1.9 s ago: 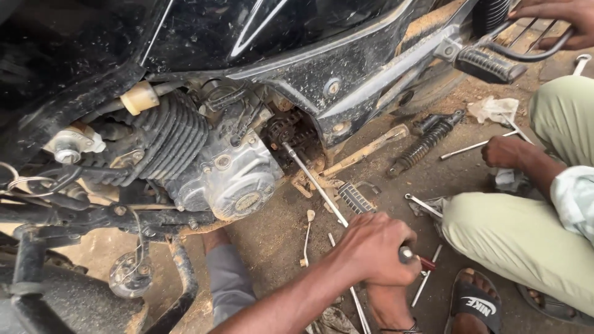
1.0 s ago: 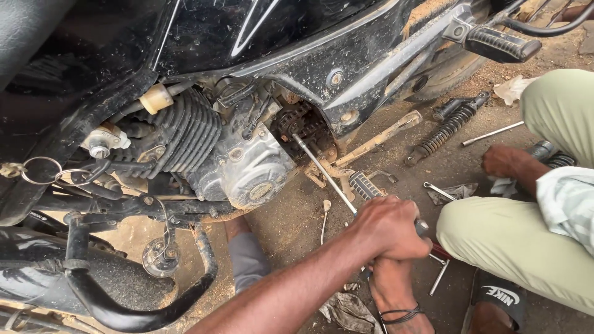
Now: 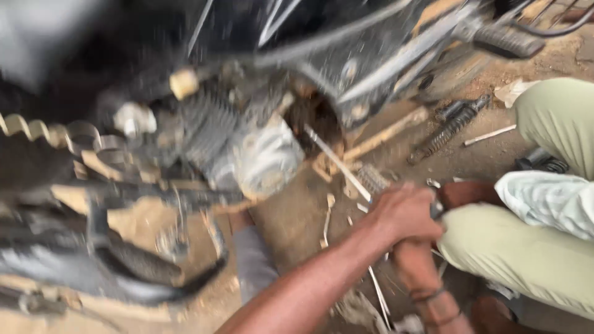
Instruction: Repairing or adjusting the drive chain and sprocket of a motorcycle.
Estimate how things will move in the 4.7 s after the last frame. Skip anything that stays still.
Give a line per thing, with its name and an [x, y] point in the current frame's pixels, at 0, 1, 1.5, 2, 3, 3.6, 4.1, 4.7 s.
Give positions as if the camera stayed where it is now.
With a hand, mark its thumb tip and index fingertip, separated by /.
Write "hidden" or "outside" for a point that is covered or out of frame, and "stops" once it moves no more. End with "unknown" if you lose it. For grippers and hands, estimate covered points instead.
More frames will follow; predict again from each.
blue T-handle socket wrench: [357, 186] [349, 236] stops
small silver Allen key: hidden hidden hidden [305, 211] [304, 126] [303, 133] hidden hidden
left hand: [436, 233]/[424, 208] [366, 291]/[358, 281] [369, 299]/[366, 290] [309, 226]/[302, 213] [299, 132]/[292, 124] [302, 128]/[288, 123] [323, 121]/[303, 114] [318, 121]/[309, 111]
right hand: [396, 219]/[395, 206] [426, 293]/[430, 289] [540, 33]/[505, 34] [334, 187]/[331, 177] [318, 128]/[313, 120] [325, 127]/[324, 119] [322, 124]/[320, 122] [318, 131]/[318, 121]

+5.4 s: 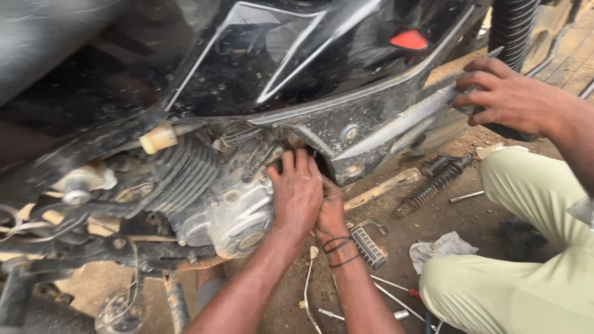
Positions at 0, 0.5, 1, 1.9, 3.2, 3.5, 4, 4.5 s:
small silver Allen key: hidden hidden [307, 181] [307, 203] [313, 185] [310, 183] [311, 197] [305, 201]
left hand: [309, 178]/[304, 163] [301, 171]/[301, 159] [283, 163]/[275, 146] [288, 171]/[279, 149] [287, 176]/[286, 181] [286, 170]/[286, 169] [286, 185]/[287, 194] [289, 185]/[292, 185]
right hand: [303, 185]/[302, 175] [306, 181]/[303, 174] [316, 196]/[314, 189] [309, 187]/[305, 189] [313, 207]/[308, 214] outside/[315, 331] [311, 258]/[318, 246] [313, 210]/[307, 193]

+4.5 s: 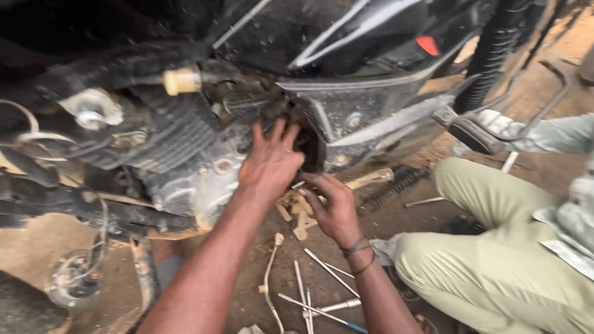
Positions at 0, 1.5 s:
left hand: [286, 166]/[287, 167] [280, 144]/[272, 136]
right hand: [306, 192]/[303, 175] [300, 171]/[301, 165]

